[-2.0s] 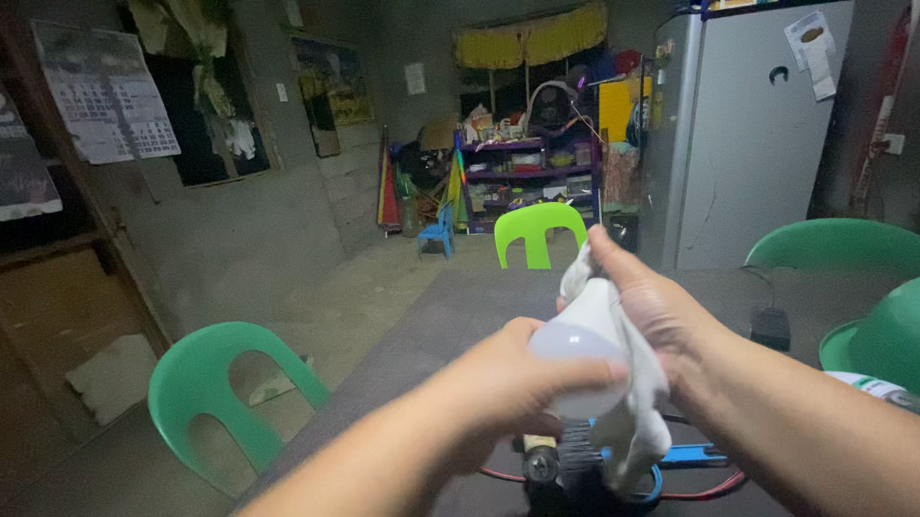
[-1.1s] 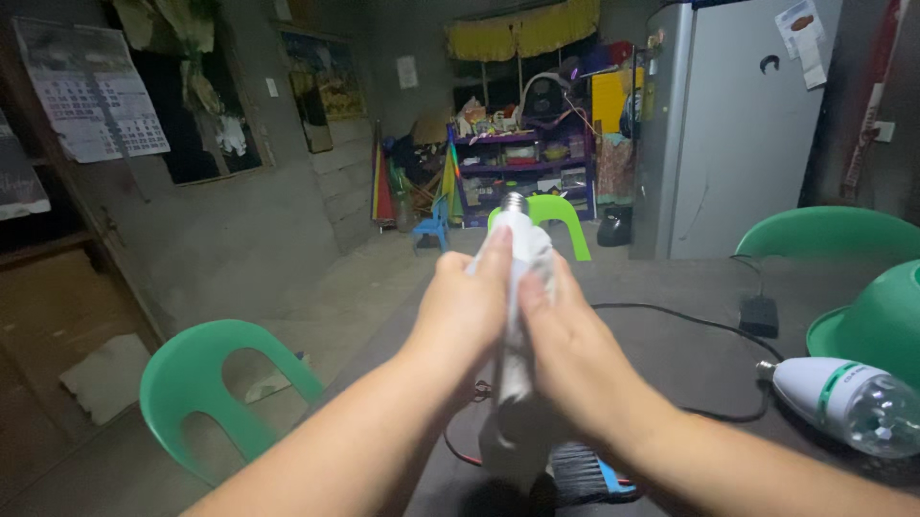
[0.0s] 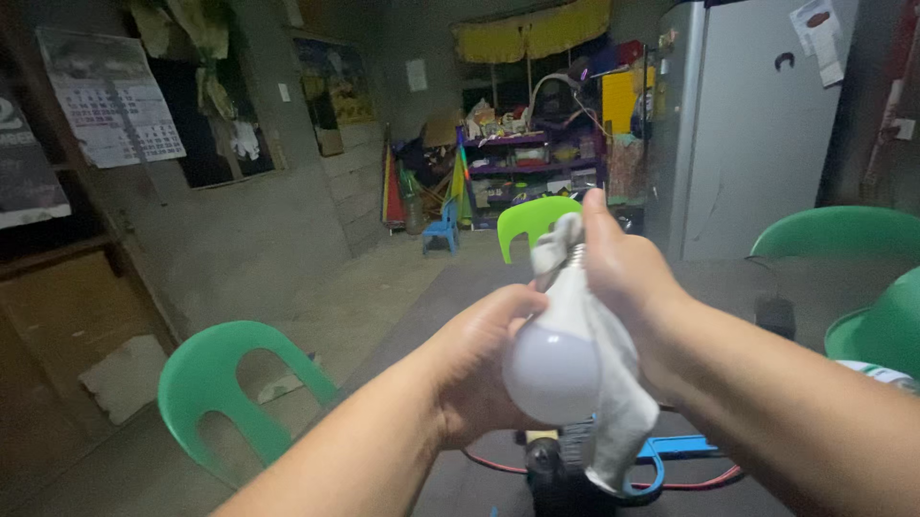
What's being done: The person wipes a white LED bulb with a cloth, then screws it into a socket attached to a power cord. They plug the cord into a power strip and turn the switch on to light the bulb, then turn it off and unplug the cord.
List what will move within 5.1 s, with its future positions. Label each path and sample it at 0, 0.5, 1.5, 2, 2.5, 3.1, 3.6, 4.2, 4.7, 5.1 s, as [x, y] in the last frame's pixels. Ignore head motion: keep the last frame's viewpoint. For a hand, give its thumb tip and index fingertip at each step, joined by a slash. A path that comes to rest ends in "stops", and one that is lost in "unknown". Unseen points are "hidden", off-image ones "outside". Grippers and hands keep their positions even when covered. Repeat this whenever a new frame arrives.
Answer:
white LED bulb: [555, 352] [561, 366] [552, 365] [523, 365] [542, 359] [541, 354] [556, 329] [507, 269] [510, 258] [488, 241]
white cloth: [615, 381] [625, 362] [641, 425] [618, 375] [611, 341] [634, 367] [635, 327] [566, 357] [562, 364] [566, 332]
left hand: [551, 295]/[609, 325] [564, 298]/[596, 329] [555, 413]/[513, 392] [542, 306]/[563, 363] [538, 285]/[601, 358] [584, 351]/[536, 369] [531, 239]/[625, 300] [499, 211]/[546, 228] [499, 212]/[535, 234] [441, 208]/[491, 205]
right hand: [597, 197]/[551, 250] [619, 191]/[565, 242] [549, 290]/[557, 351] [563, 227]/[554, 297] [570, 195]/[544, 268] [540, 276]/[554, 295] [585, 153]/[554, 215] [556, 220]/[548, 282] [524, 218]/[491, 233] [567, 239]/[539, 218]

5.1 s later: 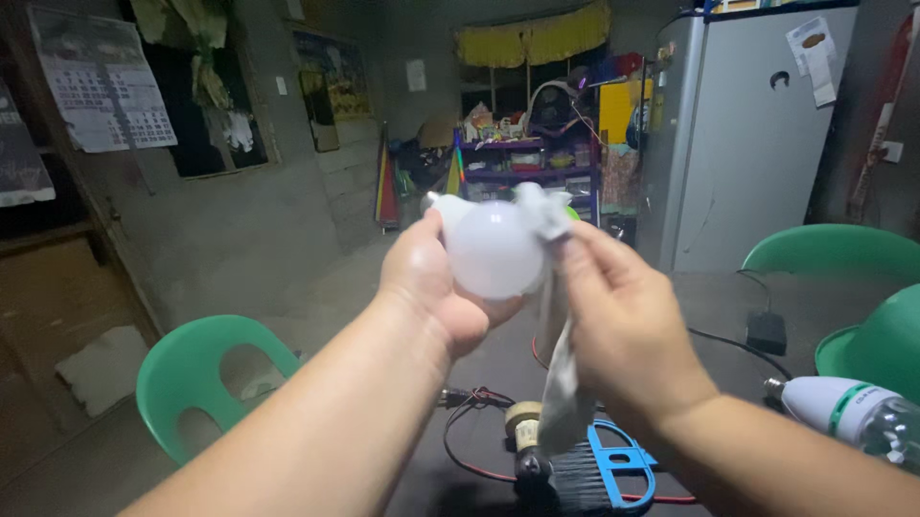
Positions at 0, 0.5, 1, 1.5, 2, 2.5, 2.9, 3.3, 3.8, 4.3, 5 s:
white LED bulb: [486, 244] [489, 262] [502, 252] [514, 271] [524, 270] [504, 290] [498, 268] [494, 257] [517, 260] [484, 226] [501, 244]
white cloth: [561, 337] [542, 320] [537, 349] [545, 368] [557, 385] [571, 371] [562, 355] [570, 318] [545, 365] [516, 205] [559, 316]
left hand: [441, 209]/[491, 208] [485, 199]/[508, 211] [450, 183]/[503, 188] [462, 207]/[502, 213] [475, 189]/[496, 226] [450, 211]/[518, 227] [450, 194]/[498, 218] [420, 202]/[468, 213] [489, 204]/[500, 217] [484, 189]/[542, 189] [450, 168]/[503, 191]
right hand: [565, 245]/[538, 223] [529, 248]/[512, 219] [543, 200]/[496, 202] [550, 224]/[511, 228] [548, 235]/[491, 245] [511, 240]/[480, 241] [513, 225]/[488, 230] [634, 189]/[567, 201] [568, 218]/[524, 239] [533, 236]/[520, 209] [512, 187]/[485, 191]

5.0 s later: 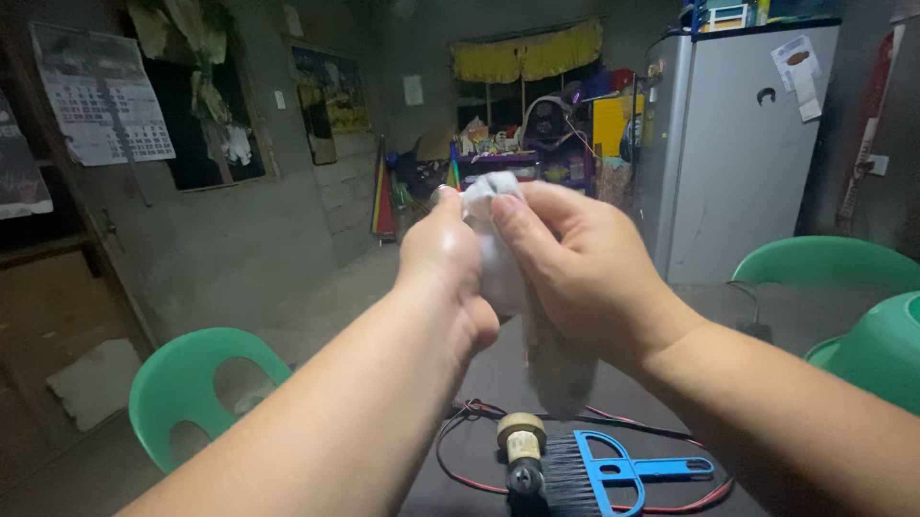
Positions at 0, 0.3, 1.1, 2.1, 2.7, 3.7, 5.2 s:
white LED bulb: [492, 258] [459, 246] [488, 265] [485, 262] [454, 273] [483, 248] [508, 269]
white cloth: [546, 330] [531, 314] [526, 338] [552, 349] [609, 247] [500, 345] [541, 399]
left hand: [441, 186]/[493, 208] [418, 214]/[479, 207] [473, 224]/[529, 225] [466, 192]/[512, 205] [419, 235]/[467, 237] [449, 211]/[475, 252] [481, 199]/[499, 217]
right hand: [499, 206]/[474, 208] [523, 275]/[502, 237] [517, 194]/[478, 206] [555, 227]/[530, 255] [641, 155]/[600, 158] [509, 243]/[500, 238] [533, 239]/[496, 252]

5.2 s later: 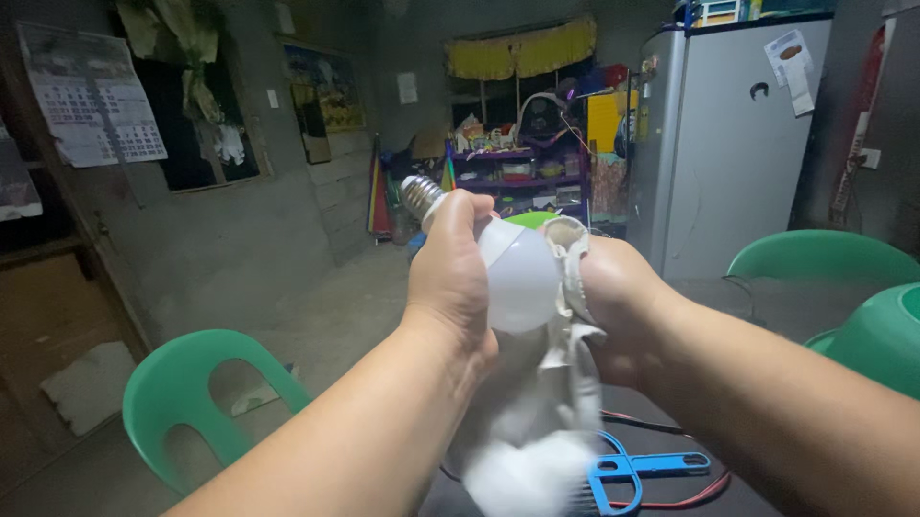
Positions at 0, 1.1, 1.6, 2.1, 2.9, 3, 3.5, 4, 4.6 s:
white LED bulb: [506, 264] [467, 221] [550, 256] [489, 231] [561, 276] [560, 275] [571, 259] [578, 269] [562, 278]
white cloth: [539, 395] [503, 315] [571, 385] [534, 376] [586, 209] [584, 209] [609, 336] [593, 345] [612, 245]
left hand: [478, 194]/[497, 212] [441, 196]/[494, 196] [524, 195]/[530, 223] [441, 224]/[483, 241] [599, 339]/[522, 239] [607, 347]/[520, 247] [611, 229]/[609, 252] [545, 212]/[553, 271] [493, 226]/[632, 288]
right hand: [530, 234]/[493, 247] [483, 278]/[470, 236] [564, 147]/[508, 242] [488, 233]/[491, 248] [540, 183]/[544, 200] [537, 185]/[544, 199] [561, 141]/[559, 176] [553, 158]/[552, 196] [567, 141]/[563, 183]

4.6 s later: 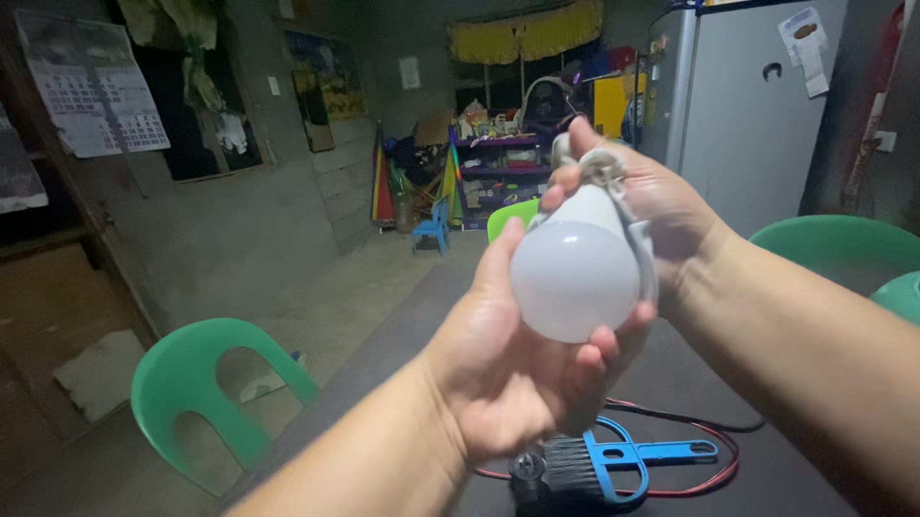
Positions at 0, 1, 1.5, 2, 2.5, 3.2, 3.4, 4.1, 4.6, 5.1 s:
white LED bulb: [578, 264] [564, 264] [576, 306] [555, 292] [515, 291] [490, 295] [508, 288] [501, 317] [523, 360] [570, 368]
white cloth: [630, 230] [608, 218] [576, 376] [583, 230] [575, 334] [514, 272] [545, 214] [717, 429] [690, 498] [690, 498]
left hand: [507, 211]/[653, 273] [506, 199]/[649, 244] [597, 242]/[608, 298] [506, 210]/[604, 257] [496, 245]/[534, 260] [499, 248]/[553, 231] [484, 268]/[554, 250] [451, 283]/[503, 294] [481, 319]/[503, 349] [492, 376]/[503, 406]
right hand: [583, 122]/[579, 165] [561, 117]/[556, 155] [527, 178]/[530, 207] [575, 180]/[543, 193] [571, 185]/[512, 233] [502, 276]/[489, 245] [543, 228]/[504, 232] [645, 309]/[654, 331] [611, 321]/[618, 327] [602, 323]/[558, 357]

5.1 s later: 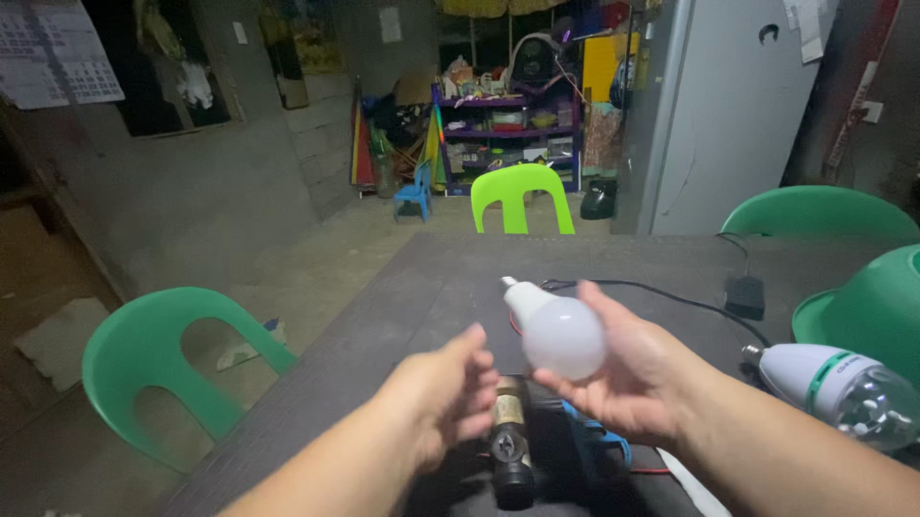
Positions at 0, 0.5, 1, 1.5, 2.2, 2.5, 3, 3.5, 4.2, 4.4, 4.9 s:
white LED bulb: [555, 330] [577, 349] [604, 329] [569, 286] [562, 252] [565, 256] [561, 228] [542, 208] [524, 260] [518, 264] [494, 278]
bulb socket with power cord: [509, 431] [499, 416] [474, 331] [394, 196] [387, 162] [409, 161] [419, 174] [404, 194] [391, 181] [395, 179] [377, 199]
left hand: [475, 339]/[487, 368] [537, 442]/[467, 420] [475, 317]/[484, 329] [385, 166]/[416, 190] [363, 140]/[407, 166] [369, 144]/[414, 186] [375, 153]/[414, 203] [389, 164]/[414, 206] [389, 171]/[409, 184] [387, 166]/[404, 177] [374, 181]/[394, 195]
right hand: [589, 284]/[543, 319] [613, 330]/[561, 347] [659, 298]/[584, 317] [620, 253]/[548, 277] [599, 220]/[531, 253] [602, 224]/[535, 252] [621, 198]/[592, 231] [522, 259]/[541, 177] [548, 194]/[519, 242] [555, 214]/[477, 253] [515, 233]/[457, 281]

